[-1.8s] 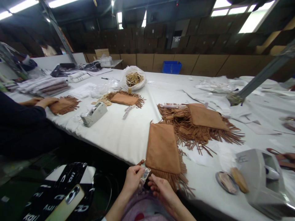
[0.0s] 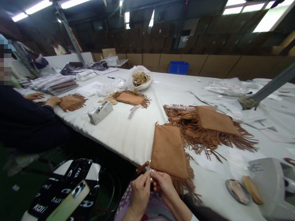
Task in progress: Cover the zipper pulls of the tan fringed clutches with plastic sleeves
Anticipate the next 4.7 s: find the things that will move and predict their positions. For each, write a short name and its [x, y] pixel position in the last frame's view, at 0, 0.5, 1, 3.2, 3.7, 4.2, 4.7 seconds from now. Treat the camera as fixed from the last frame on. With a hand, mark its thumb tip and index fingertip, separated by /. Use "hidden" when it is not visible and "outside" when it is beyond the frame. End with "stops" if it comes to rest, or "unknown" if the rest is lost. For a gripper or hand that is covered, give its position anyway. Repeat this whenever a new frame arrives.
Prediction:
long translucent strap sleeve: [149, 177] [126, 190] [137, 192] hidden hidden [150, 183] [148, 184]
left hand: [148, 175]/[152, 171] [147, 180]/[153, 173] [124, 214]/[126, 197] unknown
right hand: [149, 171]/[151, 178] [151, 170]/[152, 177] [154, 167]/[156, 175] outside outside [168, 194]/[167, 202] [150, 178]/[154, 192]

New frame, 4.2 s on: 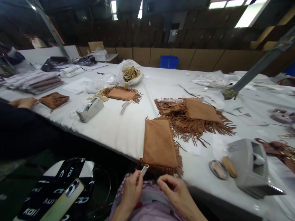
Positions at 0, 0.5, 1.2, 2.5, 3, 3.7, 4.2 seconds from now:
tan fringed clutch: [159, 143] [158, 142] [158, 143] [157, 143] [158, 144] [157, 132] [157, 137]
long translucent strap sleeve: [143, 172] [141, 173] [142, 172] [140, 169] [133, 193] [134, 170] [133, 182]
right hand: [158, 179]/[158, 186] [142, 168]/[147, 180] [144, 171]/[145, 179] [142, 171]/[148, 158] [144, 160]/[142, 151] [142, 146]/[144, 139] [142, 156]/[144, 148]

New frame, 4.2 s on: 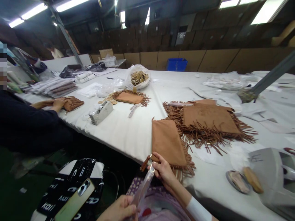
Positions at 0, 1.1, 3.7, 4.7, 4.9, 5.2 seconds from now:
small translucent sleeve: hidden hidden [224, 154] [171, 150] [169, 152] [166, 156]
long translucent strap sleeve: [143, 187] [150, 186] hidden [156, 184] [156, 184] hidden
left hand: [139, 202]/[140, 210] [152, 163]/[151, 154] unknown
right hand: [152, 161]/[153, 152] [155, 163]/[150, 160] [226, 154]/[225, 156] [170, 150]/[169, 153] [167, 154]/[167, 156] [162, 160]/[162, 162]

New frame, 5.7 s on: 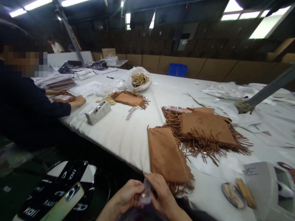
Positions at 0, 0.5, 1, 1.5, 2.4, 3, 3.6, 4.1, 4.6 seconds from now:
small translucent sleeve: [146, 192] [144, 189] [146, 187] [143, 184] [140, 186] [143, 179] [145, 178] [146, 177] [143, 182]
left hand: [145, 181]/[145, 190] [147, 181]/[143, 186] [151, 175]/[149, 182] [148, 173]/[145, 180] [144, 172]/[143, 177] [146, 177]/[146, 186] [147, 176]/[149, 179] [141, 186]/[150, 177] [126, 182]/[127, 175]
right hand: [153, 186]/[145, 176] [155, 181]/[147, 173] [157, 181]/[148, 174] [160, 180]/[153, 169] [145, 174]/[148, 183] [147, 176]/[147, 184] [148, 177]/[148, 182] [148, 175]/[148, 182] [146, 175]/[148, 189]

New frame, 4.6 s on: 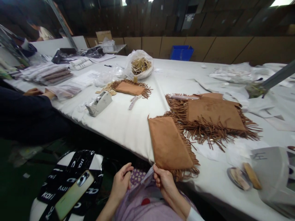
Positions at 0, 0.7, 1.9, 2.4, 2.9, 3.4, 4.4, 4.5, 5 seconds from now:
small translucent sleeve: [150, 171] [153, 169] hidden hidden [158, 173] stops
left hand: [133, 171]/[134, 164] [156, 165]/[153, 171] unknown
right hand: [153, 164]/[156, 176] [155, 167]/[157, 181] outside outside unknown

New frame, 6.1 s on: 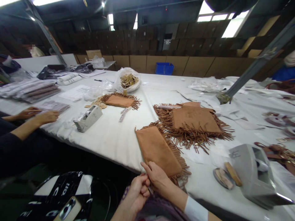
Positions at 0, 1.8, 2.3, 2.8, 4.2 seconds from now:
tan fringed clutch: [157, 150] [126, 89] [126, 99] stops
tan fringed clutch: [195, 119] [195, 119] [195, 119] [196, 122] [201, 130]
small translucent sleeve: hidden [132, 116] [142, 105] stops
long translucent strap sleeve: hidden [127, 114] [138, 98] stops
left hand: [147, 176]/[145, 178] [132, 101]/[131, 100] [172, 109]/[175, 106] [175, 110]/[180, 109] [172, 133]/[173, 127]

